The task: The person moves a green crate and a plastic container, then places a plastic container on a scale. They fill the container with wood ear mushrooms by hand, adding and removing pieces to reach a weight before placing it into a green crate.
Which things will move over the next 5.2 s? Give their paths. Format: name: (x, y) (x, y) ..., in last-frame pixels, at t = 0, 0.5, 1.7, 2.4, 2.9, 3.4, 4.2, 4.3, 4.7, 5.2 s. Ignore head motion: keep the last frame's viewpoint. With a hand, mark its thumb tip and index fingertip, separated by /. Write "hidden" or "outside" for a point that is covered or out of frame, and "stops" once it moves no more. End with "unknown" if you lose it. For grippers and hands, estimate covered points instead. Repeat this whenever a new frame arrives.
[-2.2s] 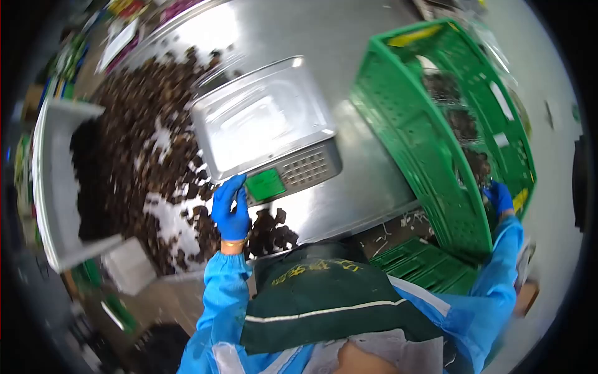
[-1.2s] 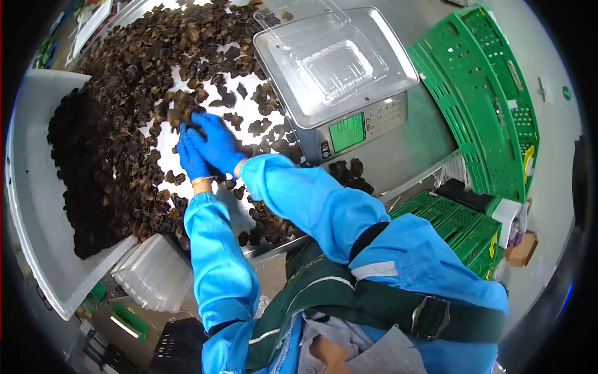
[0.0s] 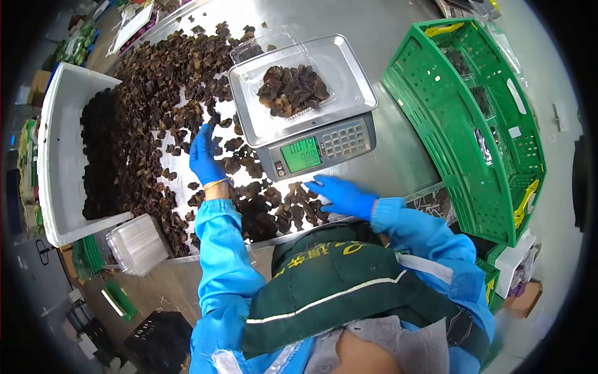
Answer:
clear plastic clamshell container: (292, 89) (292, 89) (290, 90) (289, 92) (309, 87) (522, 183) hidden hidden hidden hidden
clear plastic clamshell container: hidden hidden hidden (128, 245) (133, 120) (294, 79) (275, 69) stops
handful of wood ear mushrooms: (292, 90) (292, 90) (290, 90) (289, 91) (305, 86) (522, 183) hidden hidden hidden hidden
left hand: (201, 135)/(204, 126) (207, 83)/(210, 76) (254, 126)/(246, 114) (130, 259)/(125, 258) (178, 158)/(172, 142) (317, 117)/(321, 99) (134, 170)/(121, 187) (141, 159)/(127, 170) (167, 165)/(156, 157) (139, 162)/(132, 157)
right hand: (319, 203)/(309, 186) (311, 202)/(305, 198) (338, 93)/(336, 87) (358, 91)/(355, 87) (337, 82)/(345, 80) (544, 173)/(541, 169) (224, 86)/(209, 74) (178, 116)/(167, 108) (140, 122)/(139, 114) (142, 129)/(137, 127)

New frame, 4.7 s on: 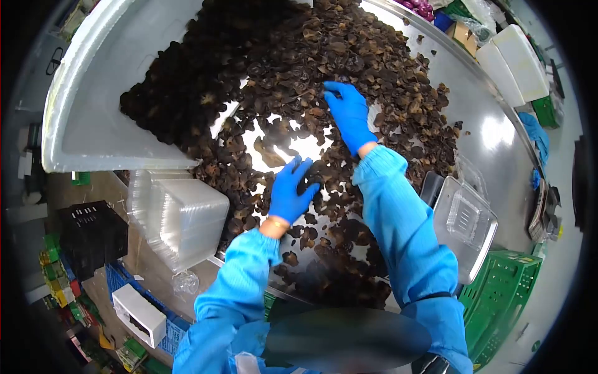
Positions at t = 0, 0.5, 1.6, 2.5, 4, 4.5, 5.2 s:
handful of wood ear mushrooms: hidden hidden hidden hidden (464, 220) (454, 249) (454, 249)
left hand: (316, 185)/(310, 161) (288, 148)/(285, 132) (281, 196)/(280, 194) (278, 275)/(279, 266) (251, 288)/(247, 278) (275, 277)/(268, 263) (348, 242)/(351, 232)
right hand: (325, 95)/(329, 84) (305, 94)/(302, 85) (324, 68)/(344, 39) (341, 124)/(337, 92) (461, 234)/(473, 218) (483, 278)/(499, 263) (476, 278)/(486, 266)

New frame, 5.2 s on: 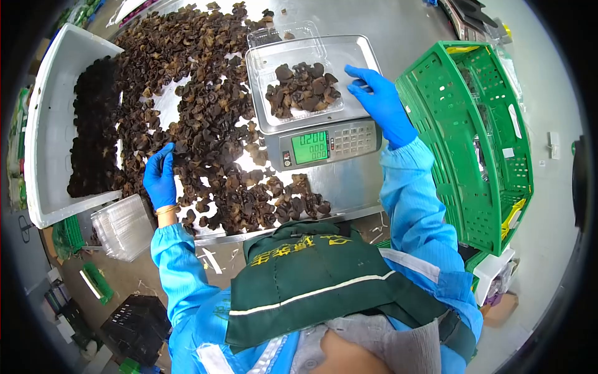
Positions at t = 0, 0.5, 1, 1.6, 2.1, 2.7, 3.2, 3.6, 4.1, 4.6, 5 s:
left hand: (171, 156)/(169, 148) (214, 124)/(210, 106) (267, 75)/(272, 63) (212, 125)/(208, 113) (233, 86)/(234, 75) (252, 67)/(244, 52) (245, 49)/(246, 47) (233, 45)/(244, 41) (249, 46)/(260, 49) (270, 120)/(257, 91) (258, 119)/(251, 100)
right hand: (350, 89)/(350, 69) (339, 74)/(341, 68) (352, 89)/(348, 80) (317, 75)/(315, 61) (317, 56)/(317, 54) (350, 99)/(342, 100) (323, 180)/(322, 183) (297, 180)/(302, 176) (321, 151)/(319, 153) (343, 101)/(338, 102) (348, 100)/(343, 100)

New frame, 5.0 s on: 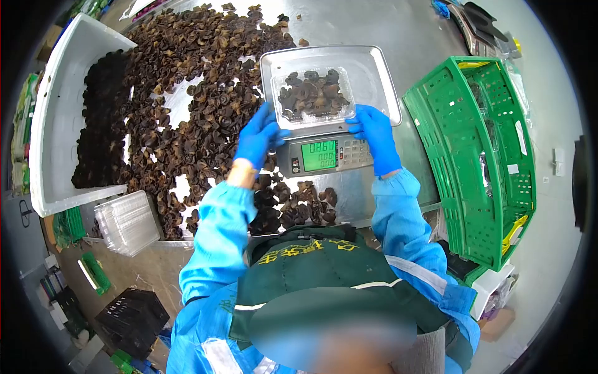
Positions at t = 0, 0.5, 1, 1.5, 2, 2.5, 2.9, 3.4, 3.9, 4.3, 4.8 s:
clear plastic clamshell container: (313, 95) (314, 95) (314, 93) (482, 117) (496, 167) hidden hidden hidden hidden hidden hidden
clear plastic clamshell container: hidden (118, 225) (88, 234) (270, 41) (324, 90) (318, 90) stops
handful of wood ear mushrooms: (313, 94) (314, 95) (314, 93) (480, 116) (495, 168) hidden hidden hidden hidden hidden hidden
handful of wood ear mushrooms: hidden hidden hidden hidden hidden hidden (209, 112) (239, 87) (323, 90) stops
left hand: (270, 124)/(264, 105) (125, 233)/(120, 229) (112, 245)/(107, 247) (279, 109)/(289, 91) (292, 147)/(293, 133) (203, 176)/(184, 164) (217, 140)/(190, 111) (247, 112)/(230, 70) (280, 81)/(282, 68) (213, 171)/(216, 163) (236, 163)/(228, 147)
right hand: (360, 111)/(355, 110) (385, 125)/(381, 121) (338, 103)/(347, 104) (512, 126)/(509, 119) (483, 152)/(479, 151) (503, 144)/(497, 137) (215, 123)/(226, 96) (236, 90)/(255, 63) (351, 85)/(358, 67) (356, 128)/(363, 99) (355, 103)/(355, 94)

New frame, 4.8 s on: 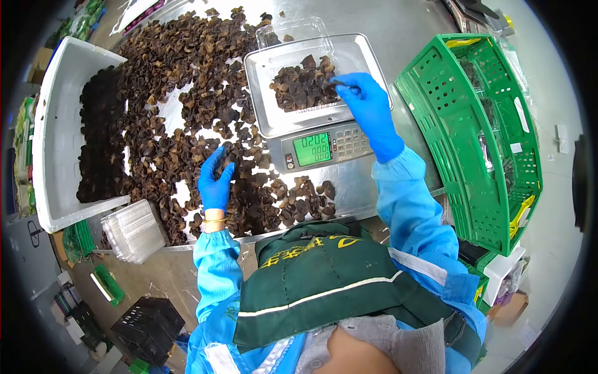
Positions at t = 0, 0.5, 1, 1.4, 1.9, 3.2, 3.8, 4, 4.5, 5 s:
clear plastic clamshell container: (304, 82) (304, 82) (304, 83) (310, 86) (309, 81) (378, 73) (469, 128) (484, 158) hidden hidden
clear plastic clamshell container: hidden hidden hidden hidden hidden (258, 56) (313, 80) (307, 86) stops
handful of wood ear mushrooms: (304, 84) (304, 84) (304, 84) (304, 84) (304, 84) (412, 84) (489, 134) hidden hidden hidden
handful of wood ear mushrooms: hidden hidden hidden hidden hidden hidden hidden hidden (218, 160) (208, 143)
left hand: (228, 164)/(220, 150) (241, 125)/(235, 109) (251, 65)/(245, 59) (271, 85)/(259, 69) (241, 117)/(232, 103) (272, 98)/(278, 78) (305, 126)/(306, 111) (265, 154)/(262, 142) (214, 182)/(188, 164) (212, 167)/(193, 138)
right hand: (339, 92)/(338, 83) (325, 77)/(322, 67) (342, 111)/(339, 104) (366, 100)/(360, 100) (360, 96)/(359, 91) (419, 90)/(431, 86) (495, 133)/(490, 136) (495, 141)/(489, 146) (438, 102)/(423, 84) (196, 158)/(206, 129)

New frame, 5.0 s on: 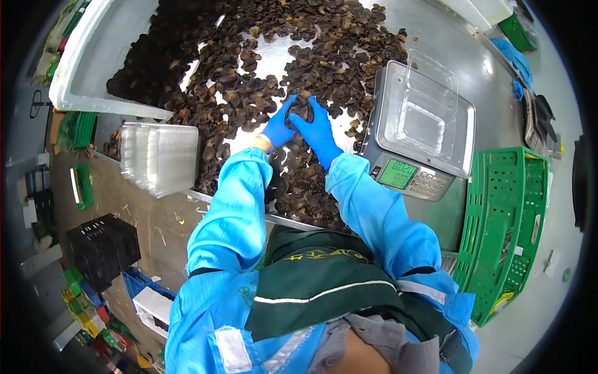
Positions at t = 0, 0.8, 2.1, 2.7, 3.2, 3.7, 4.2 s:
handful of wood ear mushrooms: (301, 110) (437, 131) stops
left hand: (300, 137)/(294, 97) (433, 137)/(447, 109) (411, 86)/(420, 69) (421, 112)/(425, 96) (328, 167)/(328, 159) (361, 140)/(363, 127) (418, 66)/(410, 64)
right hand: (292, 119)/(315, 98) (456, 143)/(469, 125) (466, 126)/(468, 114) (463, 136)/(465, 123) (392, 215)/(395, 205) (439, 196)/(442, 186) (458, 152)/(463, 141)

